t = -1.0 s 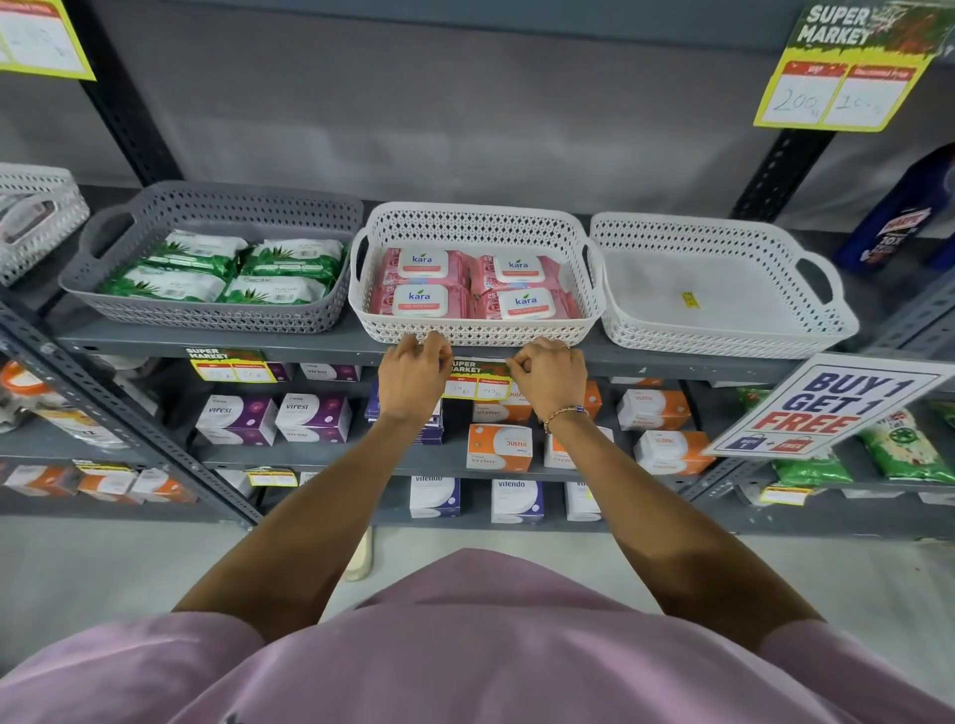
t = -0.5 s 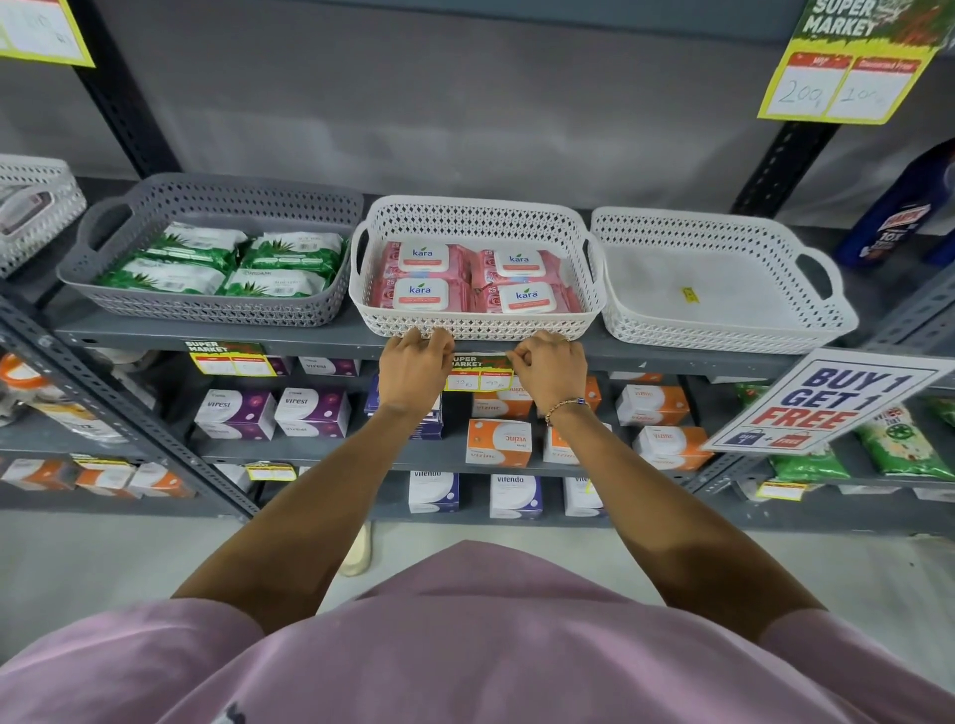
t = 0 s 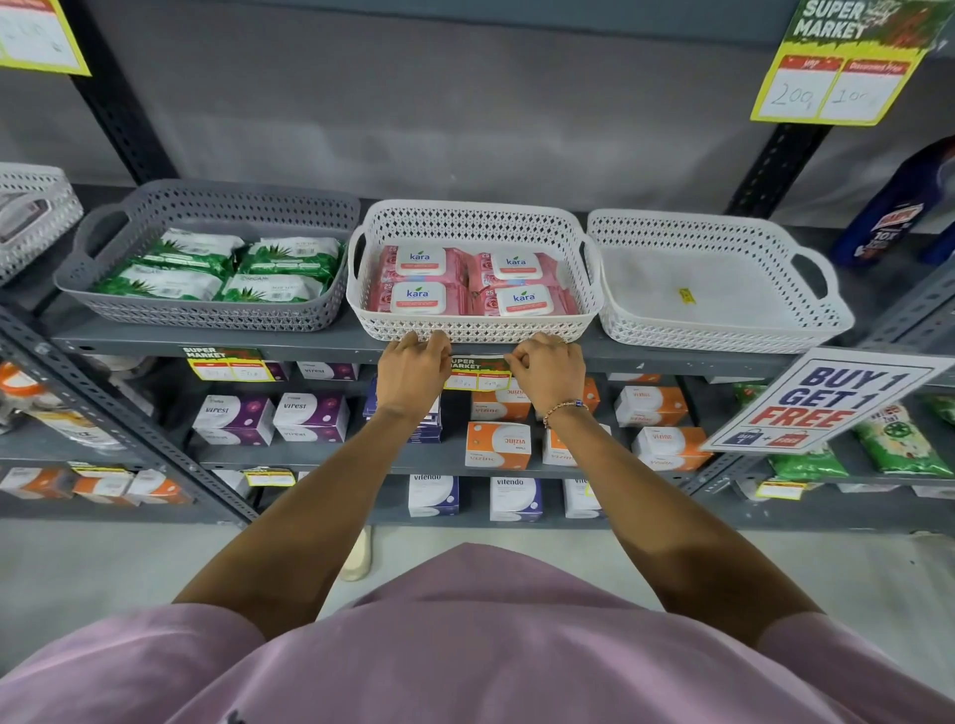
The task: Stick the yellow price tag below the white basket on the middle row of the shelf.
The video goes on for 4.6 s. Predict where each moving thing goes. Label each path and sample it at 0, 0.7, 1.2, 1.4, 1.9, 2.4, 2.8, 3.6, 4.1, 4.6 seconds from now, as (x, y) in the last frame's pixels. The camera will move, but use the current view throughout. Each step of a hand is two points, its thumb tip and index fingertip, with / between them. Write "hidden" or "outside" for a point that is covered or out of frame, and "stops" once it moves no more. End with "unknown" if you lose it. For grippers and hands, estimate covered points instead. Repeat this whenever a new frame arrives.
left hand: (436, 367)/(436, 361) (447, 355)/(434, 354) (462, 375)/(458, 369) (466, 369)/(458, 368) (422, 368)/(458, 349) (464, 364)/(457, 358) (469, 363)/(456, 359) (466, 359)/(456, 354) (415, 365)/(449, 353) (417, 365)/(442, 344)
right hand: (510, 352)/(519, 361) (513, 355)/(526, 366) (490, 379)/(509, 375) (488, 383)/(508, 376) (535, 383)/(516, 364) (504, 358)/(511, 356) (487, 368)/(510, 360) (493, 369)/(510, 362) (529, 375)/(513, 364) (523, 369)/(507, 347)

